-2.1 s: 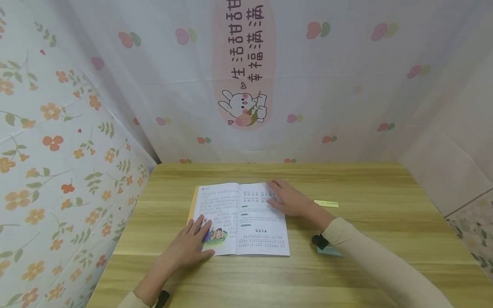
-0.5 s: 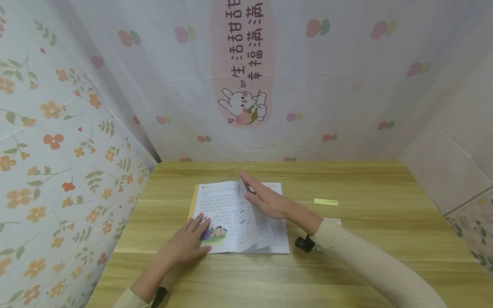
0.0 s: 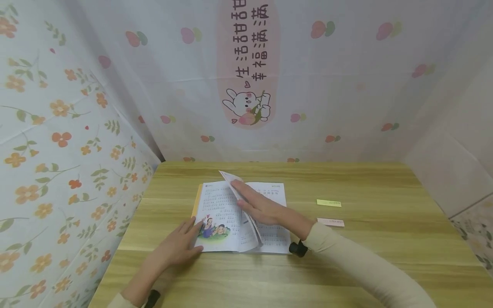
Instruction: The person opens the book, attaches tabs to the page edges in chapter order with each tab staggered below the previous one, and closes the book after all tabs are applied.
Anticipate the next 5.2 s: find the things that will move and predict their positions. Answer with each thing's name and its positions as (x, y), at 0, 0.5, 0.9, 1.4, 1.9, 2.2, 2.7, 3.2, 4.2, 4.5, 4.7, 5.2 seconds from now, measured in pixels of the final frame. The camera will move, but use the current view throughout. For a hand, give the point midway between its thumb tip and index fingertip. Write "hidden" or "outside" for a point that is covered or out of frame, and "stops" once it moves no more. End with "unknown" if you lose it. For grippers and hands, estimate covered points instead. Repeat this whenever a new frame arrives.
left hand: (204, 236) (185, 234) (177, 228) (204, 232) (218, 236) stops
right hand: (237, 191) (227, 208) (227, 222) (227, 223) (241, 217) (261, 205) (274, 195) stops

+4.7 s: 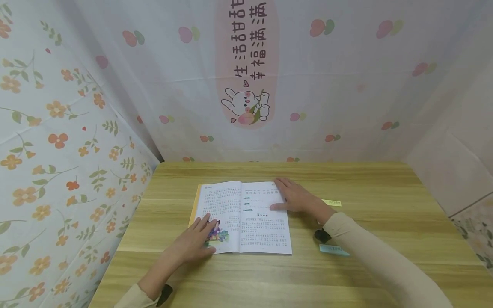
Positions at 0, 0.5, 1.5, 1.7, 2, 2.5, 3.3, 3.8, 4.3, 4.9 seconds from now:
right hand: (275, 193) (274, 191) (276, 191) (276, 190) (276, 188) (266, 190) (246, 200) (242, 195) (243, 184) (233, 195)

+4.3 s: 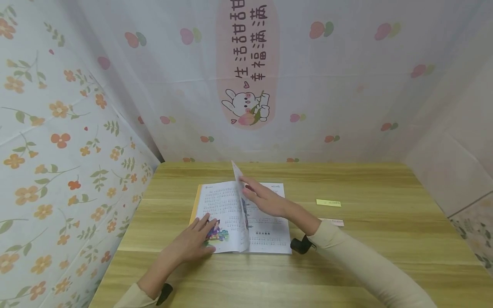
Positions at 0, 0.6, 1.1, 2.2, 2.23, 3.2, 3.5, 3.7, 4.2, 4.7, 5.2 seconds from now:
right hand: (243, 184) (233, 195) (226, 207) (225, 224) (225, 224) unknown

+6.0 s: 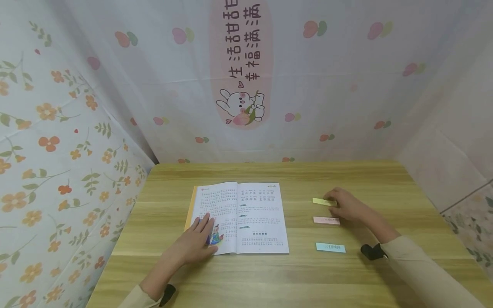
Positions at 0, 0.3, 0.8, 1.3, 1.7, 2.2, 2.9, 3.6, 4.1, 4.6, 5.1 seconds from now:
yellow sticky note pad: (324, 202) (324, 203) (326, 205) (326, 206) (326, 207) (321, 208) (315, 208) (310, 210) (307, 212) (303, 213) (299, 214)
right hand: (330, 205) (332, 207) (335, 210) (335, 209) (334, 210) (330, 211) (323, 212) (317, 215) (315, 217) (312, 217) (307, 218)

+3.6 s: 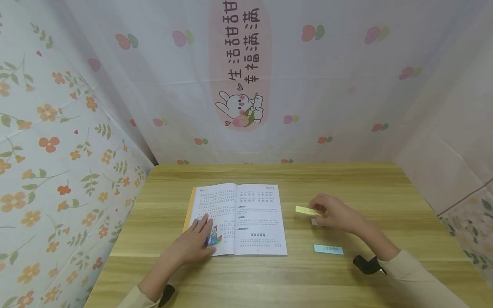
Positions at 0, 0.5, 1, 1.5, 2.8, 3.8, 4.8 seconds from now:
yellow sticky note pad: (308, 211) (306, 213) (301, 214) (297, 216) (289, 219) (284, 221) (281, 226)
right hand: (315, 216) (313, 218) (310, 219) (305, 219) (297, 224) (291, 225) (289, 231)

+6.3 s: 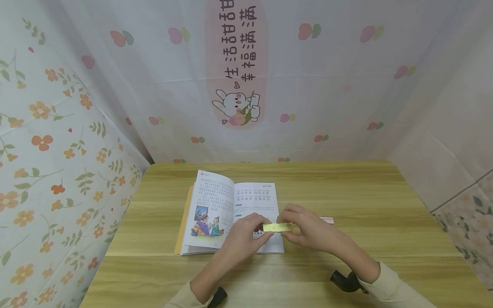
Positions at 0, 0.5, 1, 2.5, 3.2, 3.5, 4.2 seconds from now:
yellow sticky note pad: (277, 228) (274, 229) (273, 229) (278, 237) (313, 224) (327, 211) (319, 201)
single yellow sticky tab: hidden (284, 227) (282, 226) (281, 233) (319, 222) (338, 211) (355, 205)
left hand: (274, 232) (275, 232) (274, 232) (284, 242) (321, 229) (331, 219) (319, 204)
right hand: (282, 234) (282, 232) (284, 229) (289, 237) (324, 224) (341, 211) (366, 202)

